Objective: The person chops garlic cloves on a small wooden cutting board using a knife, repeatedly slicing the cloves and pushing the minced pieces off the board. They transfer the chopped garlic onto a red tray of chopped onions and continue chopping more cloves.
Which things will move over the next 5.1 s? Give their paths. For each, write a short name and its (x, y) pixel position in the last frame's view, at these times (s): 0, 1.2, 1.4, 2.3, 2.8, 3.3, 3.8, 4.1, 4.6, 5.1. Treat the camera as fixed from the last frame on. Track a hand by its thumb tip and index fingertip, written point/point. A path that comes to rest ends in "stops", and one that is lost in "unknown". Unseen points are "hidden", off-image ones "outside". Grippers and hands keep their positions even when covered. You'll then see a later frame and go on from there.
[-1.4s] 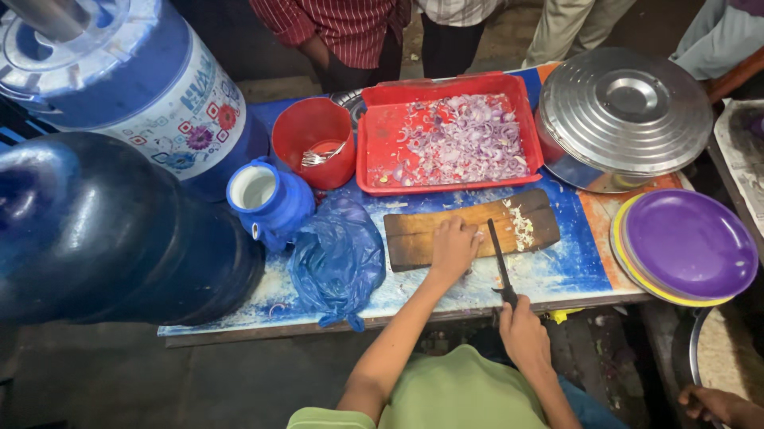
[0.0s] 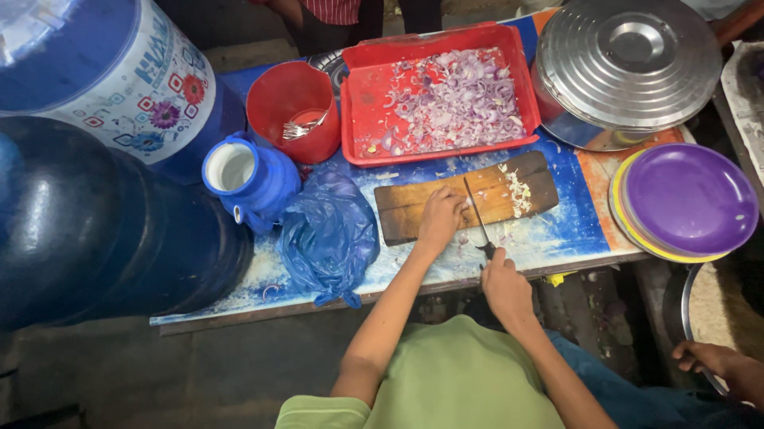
black-handled knife: (483, 230) (483, 230) (480, 229) (477, 231) (502, 258) (528, 261) (528, 259) (537, 263) (552, 275) (542, 261)
left hand: (463, 206)/(465, 200) (462, 205)/(461, 204) (462, 204)/(462, 203) (462, 205)/(461, 205) (461, 204)/(462, 202) (485, 220)/(488, 198) (478, 227)/(482, 221) (480, 223)/(482, 222) (466, 110)/(459, 97) (415, 91)/(404, 67)
right hand: (486, 265)/(499, 262) (486, 264)/(499, 262) (482, 263)/(495, 259) (479, 267)/(493, 263) (511, 295)/(521, 291) (532, 302)/(539, 304) (531, 290)/(537, 282) (538, 295)/(544, 290) (545, 313)/(553, 305) (541, 298)/(547, 292)

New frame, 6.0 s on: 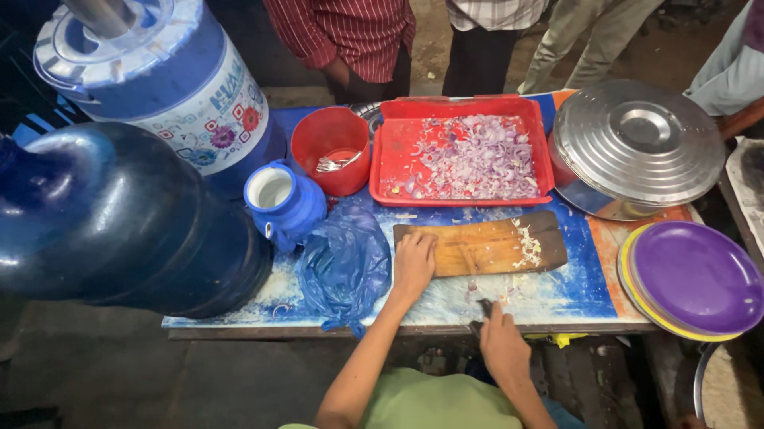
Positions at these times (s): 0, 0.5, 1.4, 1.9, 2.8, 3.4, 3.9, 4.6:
black-handled knife: (480, 296) (510, 284) (536, 299) (532, 291) (503, 286) (493, 287) (499, 296) (483, 276)
left hand: (431, 246)/(434, 241) (439, 220)/(440, 215) (416, 170)/(414, 166) (438, 162)/(436, 165) (470, 258)/(469, 243) (471, 256)/(472, 245) (473, 257)/(472, 246) (471, 257)/(468, 250)
right hand: (484, 322)/(498, 305) (511, 315)/(523, 300) (527, 314)/(537, 301) (530, 323)/(540, 310) (503, 323)/(509, 313) (496, 318)/(503, 308) (507, 334)/(515, 322) (485, 312)/(499, 300)

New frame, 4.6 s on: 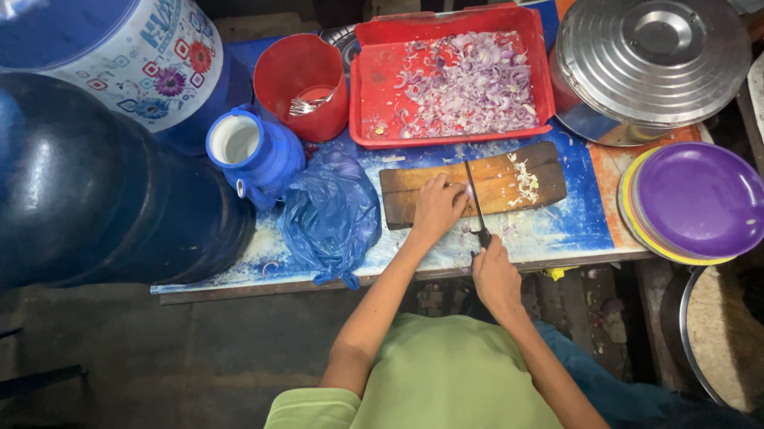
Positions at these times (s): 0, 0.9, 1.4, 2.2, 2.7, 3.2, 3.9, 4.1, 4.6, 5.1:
black-handled knife: (479, 214) (496, 222) (499, 224) (508, 220) (494, 220) (494, 221) (503, 217) (508, 217) stops
left hand: (465, 196)/(462, 189) (471, 197)/(465, 186) (467, 192)/(464, 191) (474, 197)/(470, 195) (465, 187)/(463, 186) (460, 178)/(460, 178) (464, 136)/(466, 140) (458, 89)/(457, 92) (447, 88)/(464, 65) (471, 176)/(470, 168)
right hand: (481, 251)/(495, 238) (497, 261)/(505, 251) (502, 262)/(510, 250) (506, 264)/(514, 249) (499, 255)/(511, 239) (499, 257)/(509, 243) (505, 258)/(514, 245) (509, 260)/(518, 247) stops

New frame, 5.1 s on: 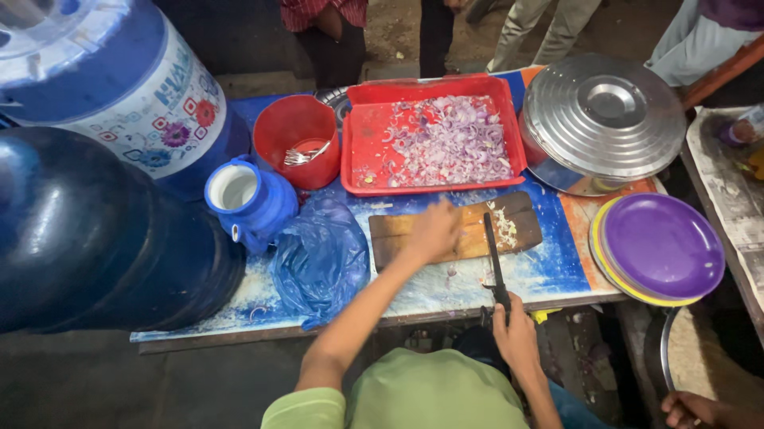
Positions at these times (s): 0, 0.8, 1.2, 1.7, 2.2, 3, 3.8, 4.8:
black-handled knife: (495, 265) (494, 261) (495, 262) (490, 231) (491, 227) (501, 235) (491, 257) (481, 276)
left hand: (455, 224)/(454, 217) (466, 224)/(460, 223) (464, 227)/(465, 227) (479, 246)/(481, 238) (479, 247)/(479, 240) (463, 231)/(463, 229) (454, 227)/(450, 220) (439, 233)/(444, 205)
right hand: (499, 308)/(507, 295) (496, 297)/(503, 283) (491, 294)/(499, 282) (468, 267)/(483, 258) (465, 266)/(480, 254) (476, 271)/(493, 264) (473, 296)/(489, 285) (482, 308)/(487, 300)

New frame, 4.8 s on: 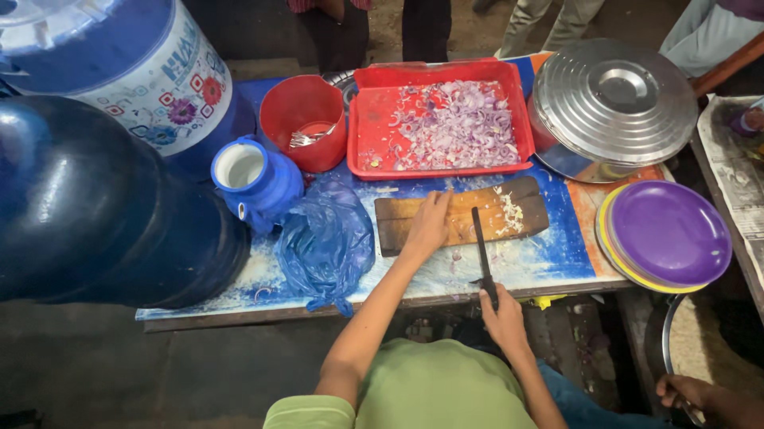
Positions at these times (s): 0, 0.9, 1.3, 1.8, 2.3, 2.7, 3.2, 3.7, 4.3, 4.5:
black-handled knife: (483, 260) (473, 254) (468, 251) (502, 272) (536, 280) (514, 268) (488, 268) (460, 248) (472, 244) (490, 242)
left hand: (443, 216)/(449, 189) (447, 230)/(442, 220) (439, 230)/(437, 226) (445, 235)/(447, 221) (472, 213)/(468, 211) (447, 127)/(421, 97) (443, 234)/(439, 231) (436, 258)/(444, 235) stops
right hand: (484, 291)/(489, 284) (477, 285)/(486, 271) (475, 290)/(483, 266) (510, 312)/(515, 292) (530, 313)/(532, 296) (513, 309)/(514, 294) (492, 302)/(497, 284) (476, 282)/(476, 262) (492, 275)/(491, 255) (503, 275)/(506, 256)

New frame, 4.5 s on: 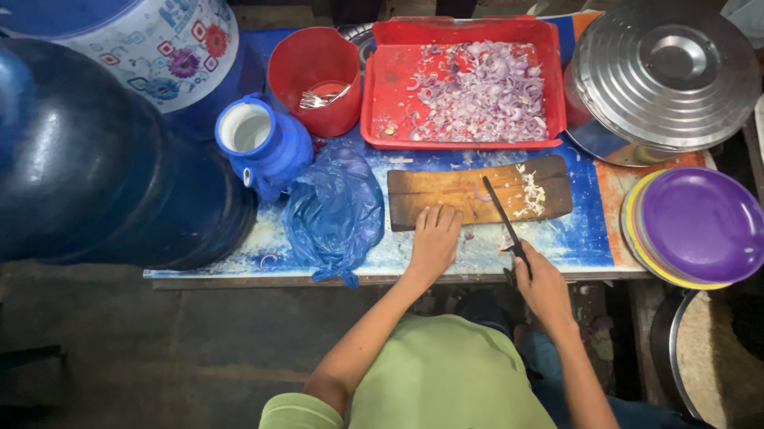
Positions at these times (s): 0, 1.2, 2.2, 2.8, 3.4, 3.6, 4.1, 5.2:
black-handled knife: (507, 224) (481, 214) (507, 238) (517, 254) (524, 261) (530, 267) (543, 268) (577, 311)
left hand: (452, 235)/(459, 210) (471, 204)/(465, 196) (473, 200)/(468, 188) (469, 226)/(476, 222) (472, 223)/(480, 220) (491, 192)/(497, 191) (474, 60)/(469, 51) (524, 104)/(524, 101)
right hand: (518, 259)/(523, 239) (488, 253)/(496, 231) (513, 276)/(523, 256) (521, 289)/(529, 270) (526, 304)/(537, 285) (529, 307)/(542, 287) (540, 309)/(553, 290) (563, 337)/(578, 321)

